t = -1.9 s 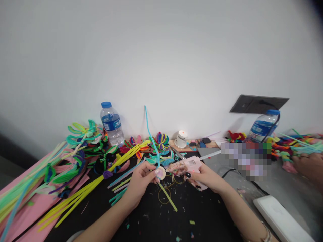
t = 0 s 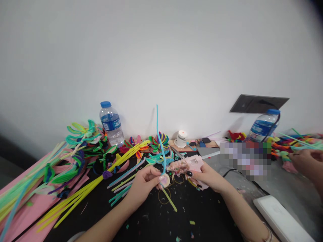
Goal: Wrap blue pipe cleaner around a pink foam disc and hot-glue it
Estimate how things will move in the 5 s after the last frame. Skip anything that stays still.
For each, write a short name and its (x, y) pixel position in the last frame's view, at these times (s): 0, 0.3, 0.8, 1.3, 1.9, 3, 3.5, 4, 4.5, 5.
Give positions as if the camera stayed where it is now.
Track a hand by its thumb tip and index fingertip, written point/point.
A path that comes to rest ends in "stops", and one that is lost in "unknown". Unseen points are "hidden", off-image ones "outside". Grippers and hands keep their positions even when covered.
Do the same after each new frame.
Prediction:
pink foam disc with blue pipe cleaner: (165, 179) (164, 180) (165, 181) (165, 180) (161, 174) (170, 192) (165, 181) (163, 177) (162, 175) (162, 174)
pink hot glue gun: (190, 165) (190, 165) (190, 165) (192, 163) (201, 152) (211, 158) stops
left hand: (165, 177)/(159, 177) (165, 178)/(159, 178) (166, 179)/(159, 179) (165, 178)/(159, 178) (161, 171)/(157, 173) (171, 189)/(166, 190) (166, 178)/(161, 177) (163, 174)/(159, 174) stops
right hand: (186, 173)/(184, 170) (187, 172)/(185, 169) (187, 172)/(186, 174) (188, 170)/(190, 173) (198, 156)/(197, 153) (177, 171)/(174, 168) (180, 166)/(183, 173) (178, 169)/(183, 177) (175, 173)/(180, 181) (172, 177)/(178, 185)

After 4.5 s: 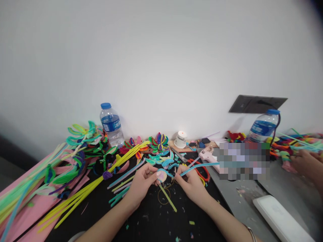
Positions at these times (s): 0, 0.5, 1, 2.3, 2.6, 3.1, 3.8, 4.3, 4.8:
pink foam disc with blue pipe cleaner: (161, 175) (162, 174) (163, 173) (165, 175) (166, 175) (166, 177) stops
left hand: (162, 171)/(158, 173) (161, 172)/(157, 173) (162, 172)/(157, 172) (164, 177)/(157, 176) (164, 179)/(157, 175) (166, 180)/(161, 171) (163, 175)/(165, 178) stops
right hand: (174, 173)/(180, 181) (172, 177)/(177, 185) (169, 178)/(173, 186) (168, 174)/(170, 184) (168, 173)/(169, 183) (170, 174)/(172, 185) (171, 176)/(173, 189) (171, 176)/(170, 186) (171, 176)/(170, 186)

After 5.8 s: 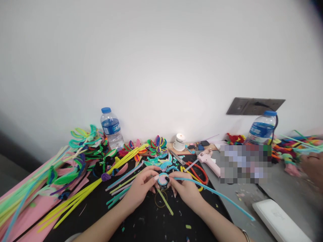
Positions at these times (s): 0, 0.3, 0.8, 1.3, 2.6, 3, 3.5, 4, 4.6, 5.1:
left hand: (160, 177)/(162, 182) (159, 176)/(162, 182) (159, 177)/(162, 183) (154, 169)/(160, 171) (160, 180)/(160, 184) (160, 179)/(161, 186) (160, 178)/(162, 183) (160, 178)/(162, 184) (159, 178)/(160, 177) (162, 183)/(161, 180)

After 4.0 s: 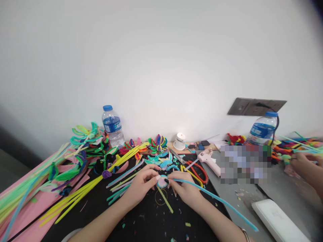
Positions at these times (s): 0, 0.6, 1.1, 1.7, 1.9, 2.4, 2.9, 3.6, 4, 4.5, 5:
pink foam disc with blue pipe cleaner: (163, 182) (163, 181) (162, 182) (166, 190) (167, 193) (157, 174) stops
pink hot glue gun: (208, 159) (208, 159) (208, 159) (208, 159) (208, 159) (206, 158) (205, 154) (183, 168) (183, 168) (183, 167) (183, 165)
left hand: (161, 176)/(162, 182) (159, 176)/(161, 175) (162, 181)/(162, 178) (167, 188)/(164, 186) (168, 190)/(164, 189) (158, 171)/(153, 172) (157, 171)/(153, 172) (157, 172)/(154, 172) (158, 173)/(155, 173) (158, 173)/(155, 172) (159, 171)/(156, 172)
right hand: (168, 179)/(167, 186) (168, 178)/(167, 186) (168, 179)/(168, 186) (172, 172)/(178, 186) (172, 172)/(176, 185) (209, 163)/(212, 158) (206, 158)/(209, 152) (180, 174)/(181, 178) (180, 174)/(178, 178) stops

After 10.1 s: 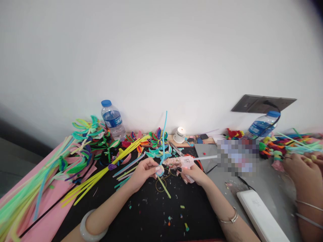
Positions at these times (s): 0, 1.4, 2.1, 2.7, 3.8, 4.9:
pink hot glue gun: (182, 163) (185, 162) (183, 163) (183, 164) (182, 164) (196, 151)
right hand: (178, 168)/(179, 171) (180, 166)/(178, 169) (178, 169)/(180, 170) (179, 168)/(180, 171) (178, 169)/(177, 170) (190, 154)/(189, 149)

